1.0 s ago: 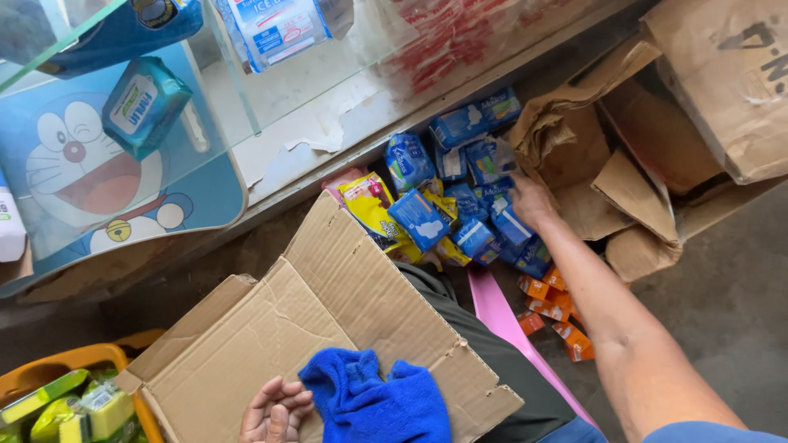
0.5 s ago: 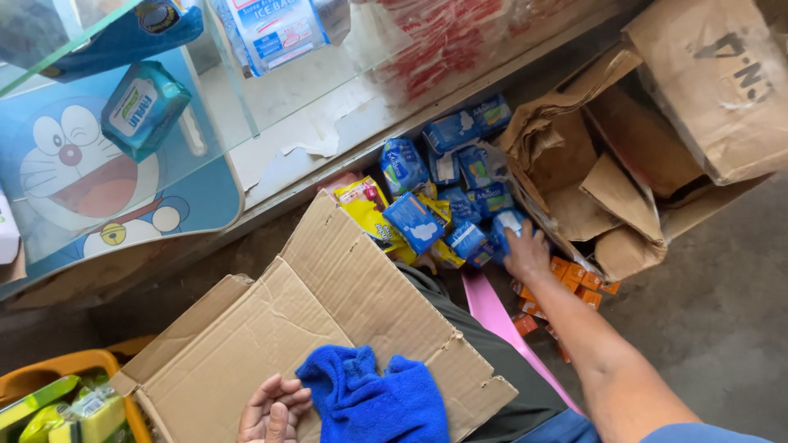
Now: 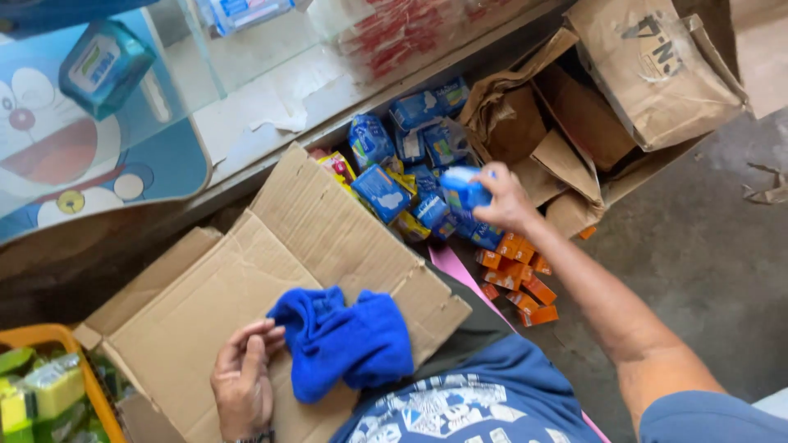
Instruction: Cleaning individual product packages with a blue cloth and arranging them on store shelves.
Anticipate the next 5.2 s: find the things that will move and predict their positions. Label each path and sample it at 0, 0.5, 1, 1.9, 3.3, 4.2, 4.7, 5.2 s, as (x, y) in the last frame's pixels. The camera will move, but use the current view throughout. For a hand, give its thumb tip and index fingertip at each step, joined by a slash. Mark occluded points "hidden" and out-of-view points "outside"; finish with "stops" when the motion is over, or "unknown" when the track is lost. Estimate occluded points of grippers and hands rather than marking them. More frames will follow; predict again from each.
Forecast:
blue cloth: (341, 338) (341, 338) (341, 338) (317, 323) (281, 305) (274, 306) (216, 352) outside
blue Modess pad pack: (467, 188) (354, 230) (242, 373) (248, 361) (278, 328) (264, 341) (286, 340) (242, 363)
left hand: (256, 343)/(261, 324) (278, 373)/(281, 344) (186, 402)/(219, 349) (193, 376)/(228, 332) (230, 346)/(255, 316) (208, 361)/(254, 309) (227, 347)/(259, 310) (188, 366)/(264, 331)
right hand: (477, 211)/(471, 182) (402, 265)/(389, 199) (322, 415)/(261, 355) (345, 334)/(308, 325) (268, 335)/(235, 283) (239, 301)/(258, 306) (226, 378)/(175, 367) outside

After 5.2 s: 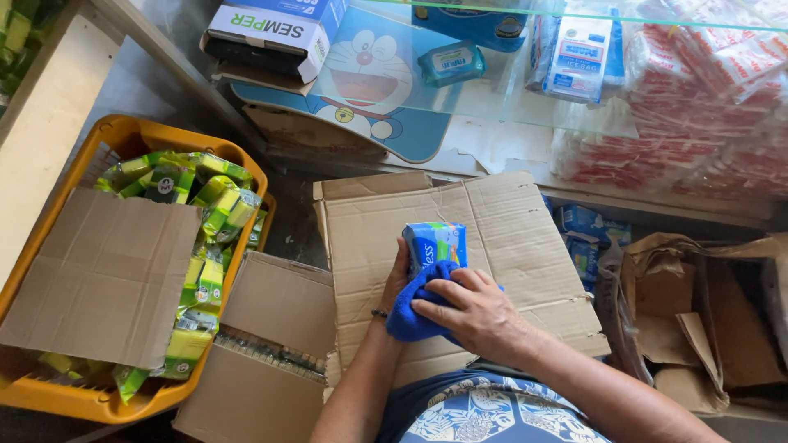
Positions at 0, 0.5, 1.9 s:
blue cloth: (419, 305) (458, 209) (415, 274)
left hand: (397, 234)/(456, 251) (403, 241)/(441, 243) (401, 249)/(436, 241)
right hand: (440, 316)/(412, 304) (470, 225)/(457, 197) (437, 295)/(412, 270)

